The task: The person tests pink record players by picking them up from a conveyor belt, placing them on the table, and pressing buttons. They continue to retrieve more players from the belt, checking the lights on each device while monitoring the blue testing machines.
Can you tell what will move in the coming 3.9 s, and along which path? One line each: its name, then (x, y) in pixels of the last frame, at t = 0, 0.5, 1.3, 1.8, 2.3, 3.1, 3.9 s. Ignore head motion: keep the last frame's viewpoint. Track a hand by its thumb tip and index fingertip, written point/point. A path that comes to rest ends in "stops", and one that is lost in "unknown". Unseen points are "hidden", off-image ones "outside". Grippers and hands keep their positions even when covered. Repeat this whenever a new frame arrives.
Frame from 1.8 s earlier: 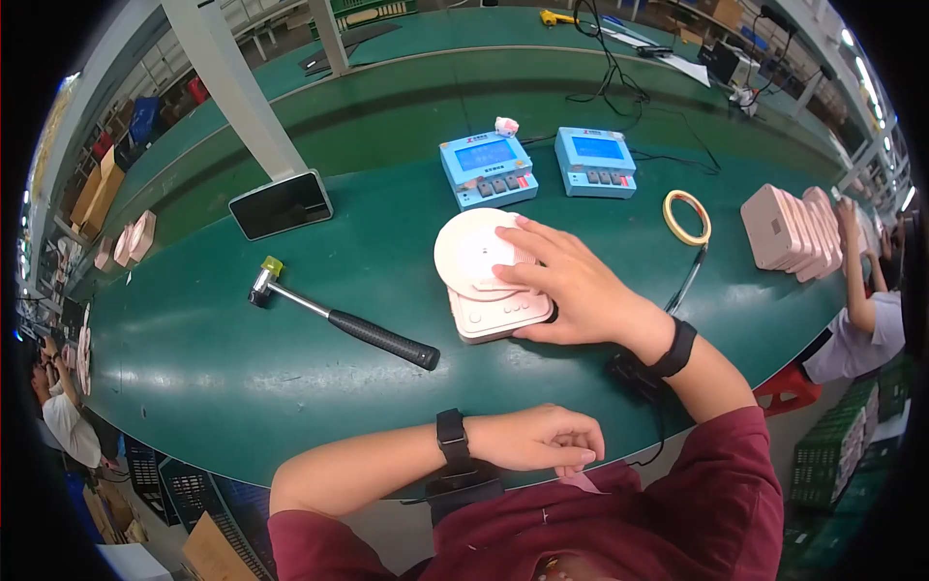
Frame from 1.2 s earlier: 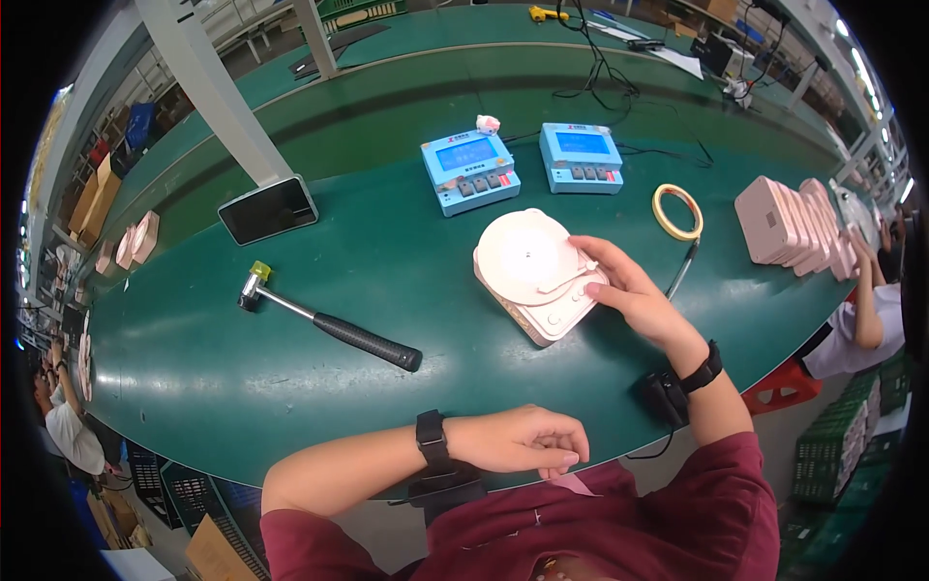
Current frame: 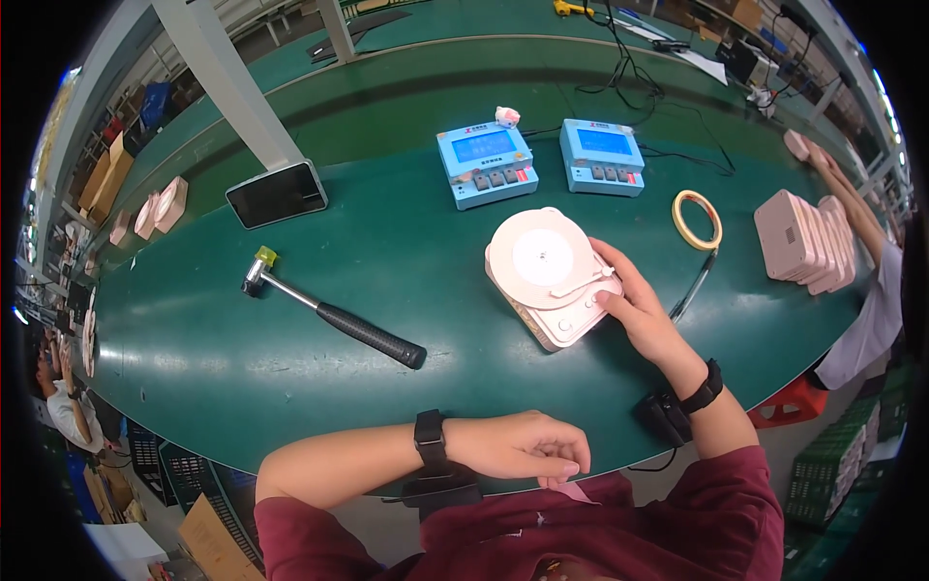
pink record player: (552, 277) (552, 279) (552, 278) (550, 278) (549, 277) (549, 281) (579, 256)
right hand: (594, 297)/(588, 243) (589, 303)/(589, 243) (591, 304)/(592, 241) (586, 347)/(577, 304) (570, 362)/(572, 330) (558, 364)/(574, 338) (611, 319)/(626, 295)

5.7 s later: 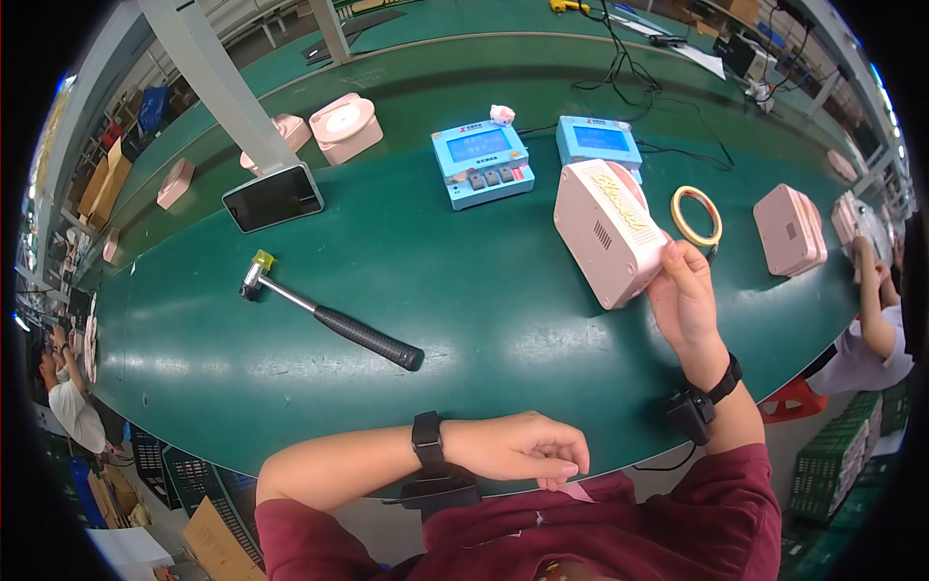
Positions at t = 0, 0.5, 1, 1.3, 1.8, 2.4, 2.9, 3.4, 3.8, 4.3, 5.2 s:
pink record player: (610, 232) (610, 238) (662, 220) (767, 218) (792, 227) stops
pink record player: (345, 128) (345, 128) (345, 128) (345, 128) (345, 128) (345, 128) (470, 70) (422, 180) (524, 323) stops
pink record player: (285, 138) (285, 138) (285, 138) (285, 138) (285, 138) (285, 138) (285, 138) (285, 138) (285, 138) (471, 98) (617, 271)
right hand: (670, 243)/(664, 266) (660, 248)/(655, 231) (707, 221)/(692, 196) (787, 221)/(796, 212) (797, 236)/(815, 234) (491, 80)/(520, 43) (504, 96)/(509, 49) (521, 215)/(424, 143) (554, 283)/(480, 235) (519, 117)/(461, 92) (601, 245)/(630, 162)

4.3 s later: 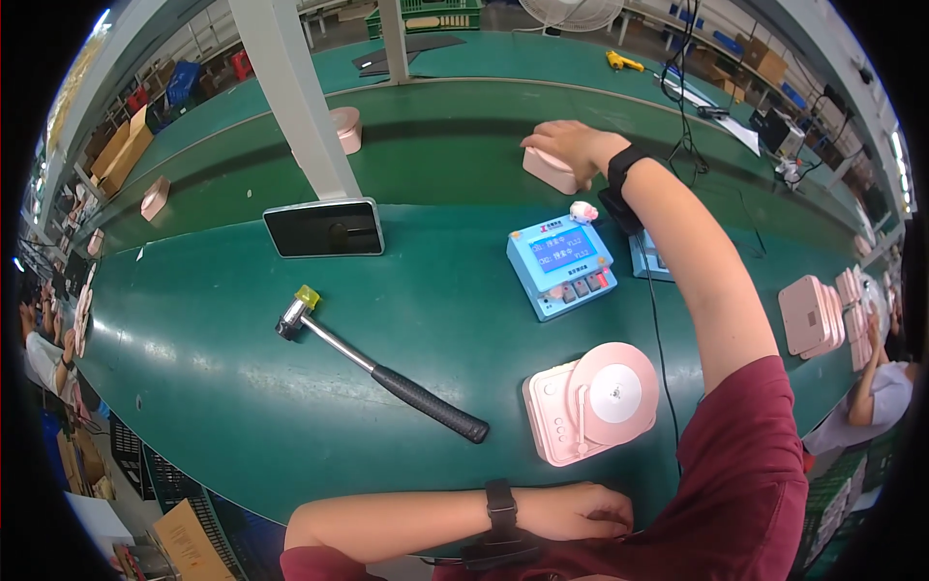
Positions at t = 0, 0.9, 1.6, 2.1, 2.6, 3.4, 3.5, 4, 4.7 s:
pink record player: (555, 163) (702, 375) (701, 365) (703, 364) (702, 361) (725, 333) (726, 324) (701, 306) (725, 332)
pink record player: (344, 131) (344, 131) (344, 131) (344, 131) (344, 131) (344, 131) (344, 131) (590, 126) (463, 222)
left hand: (625, 530)/(624, 533) (579, 418)/(583, 395) (552, 443)/(536, 377) (549, 449)/(535, 374) (549, 451)/(535, 376) (473, 182)/(462, 135) (474, 161)/(467, 107) (512, 149)/(519, 98) (419, 267)/(395, 175)
right hand: (582, 183)/(530, 146) (659, 333)/(695, 257) (690, 370)/(686, 311) (689, 368)/(684, 321) (691, 370)/(685, 318) (674, 386)/(683, 321) (671, 392)/(683, 325) (670, 399)/(682, 331) (667, 387)/(685, 325)

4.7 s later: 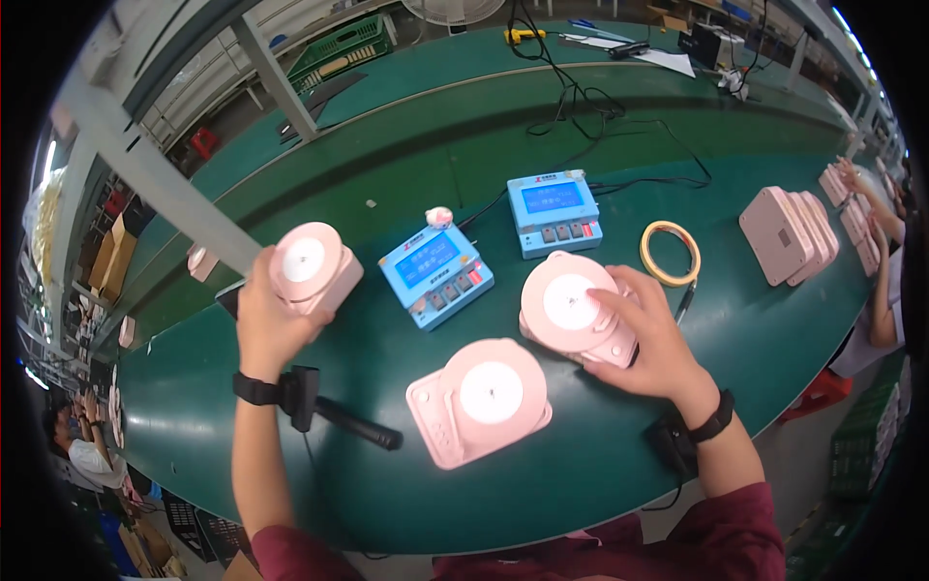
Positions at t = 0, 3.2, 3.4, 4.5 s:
pink record player: (312, 272) (359, 337) stops
left hand: (321, 310)/(278, 243) (339, 377)/(322, 317) (340, 376)/(322, 316) (249, 359)/(240, 384)

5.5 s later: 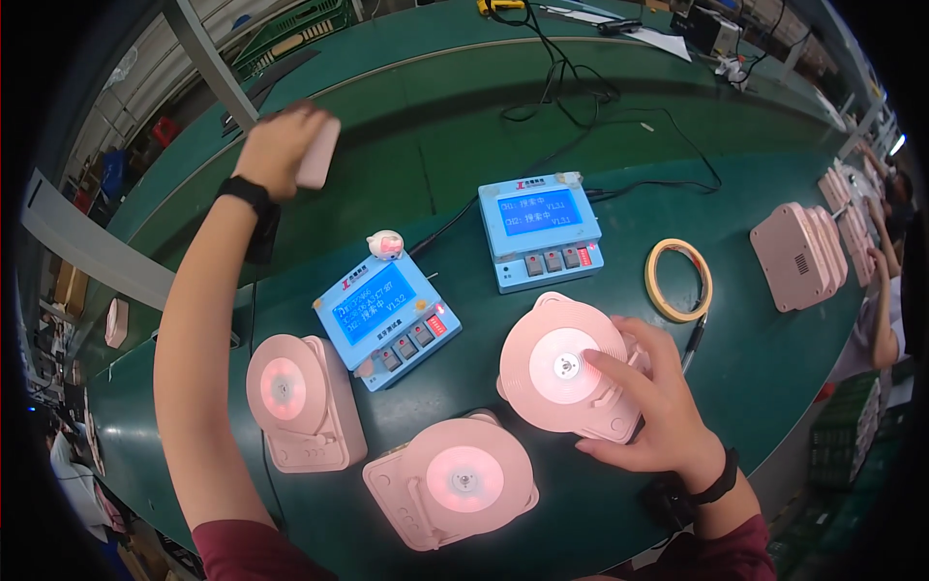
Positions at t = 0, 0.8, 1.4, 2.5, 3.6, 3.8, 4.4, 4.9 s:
pink record player: (312, 150) outside (313, 562) (315, 517) stops
left hand: (294, 169)/(328, 117) (343, 580)/(324, 542) (306, 519)/(284, 469) (267, 485)/(272, 466) (268, 487)/(270, 470) (268, 487)/(271, 470) (267, 477)/(270, 466) (263, 451)/(267, 455)
right hand: (585, 442)/(589, 361) (579, 408)/(585, 335) (581, 406)/(588, 332) (586, 419)/(591, 337) (607, 377)/(612, 315) (605, 379)/(610, 319) (631, 369)/(615, 310) (627, 374)/(617, 314)

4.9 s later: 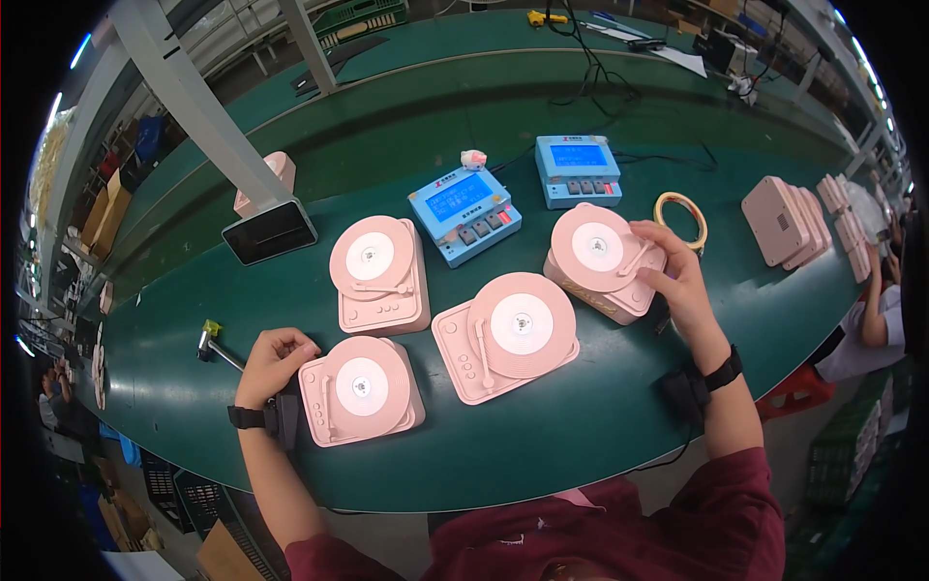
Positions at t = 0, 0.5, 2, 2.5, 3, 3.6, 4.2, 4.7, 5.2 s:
pink record player: (271, 177) (271, 177) (271, 177) (271, 177) (271, 177) (271, 177) (499, 94) (516, 176) (551, 441)
right hand: (641, 276)/(632, 232) (635, 279)/(629, 233) (645, 264)/(631, 227) (643, 273)/(630, 232) (629, 305)/(621, 234) (623, 307)/(609, 258) (624, 313)/(610, 267) (623, 305)/(610, 258) unknown

